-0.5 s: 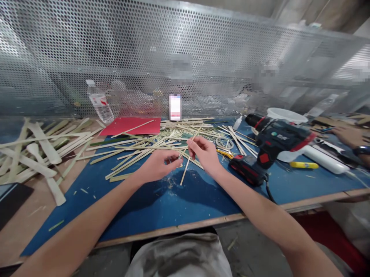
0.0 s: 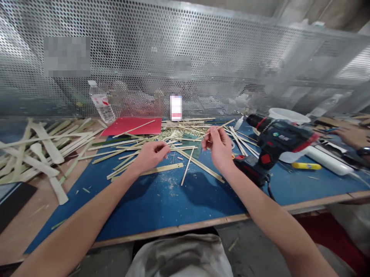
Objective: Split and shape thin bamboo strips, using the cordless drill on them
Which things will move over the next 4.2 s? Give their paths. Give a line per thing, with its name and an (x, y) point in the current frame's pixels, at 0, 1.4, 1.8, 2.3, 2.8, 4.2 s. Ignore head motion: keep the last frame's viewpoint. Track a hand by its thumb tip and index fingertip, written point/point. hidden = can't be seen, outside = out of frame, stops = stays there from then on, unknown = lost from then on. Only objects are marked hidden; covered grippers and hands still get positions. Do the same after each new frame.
flat bamboo strip with drilled holes: (149, 172) (149, 172) (170, 166) (171, 165) (169, 159) hidden
flat bamboo strip: (201, 165) (201, 165) (201, 165) (196, 159) (203, 162) (198, 141)
thin bamboo stick: (187, 166) (187, 166) (187, 166) (186, 161) (173, 149) (173, 149)
left hand: (171, 148)/(169, 155) (163, 156)/(160, 154) (169, 167)/(169, 169) (169, 166)/(167, 168) (166, 161)/(165, 163) (173, 152)/(176, 154)
right hand: (210, 127)/(207, 135) (193, 153)/(192, 155) (194, 160)/(188, 158) (202, 157)/(201, 156) (212, 141)/(211, 140) (193, 147)/(197, 139)

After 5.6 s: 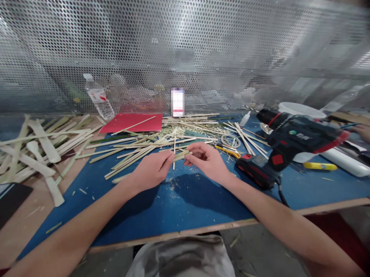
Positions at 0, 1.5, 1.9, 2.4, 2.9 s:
flat bamboo strip with drilled holes: (128, 176) (166, 170) (166, 170) (174, 169) (176, 171)
flat bamboo strip: (180, 155) (179, 161) (179, 161) (180, 166) (180, 171)
left hand: (175, 157)/(170, 166) (174, 161)/(175, 164) (172, 159)/(171, 162) (173, 167)/(174, 167) (172, 173)/(175, 174)
right hand: (187, 156)/(187, 150) (185, 163)/(186, 165) (189, 162)/(188, 163) (190, 166)/(187, 167) (190, 169)/(187, 170)

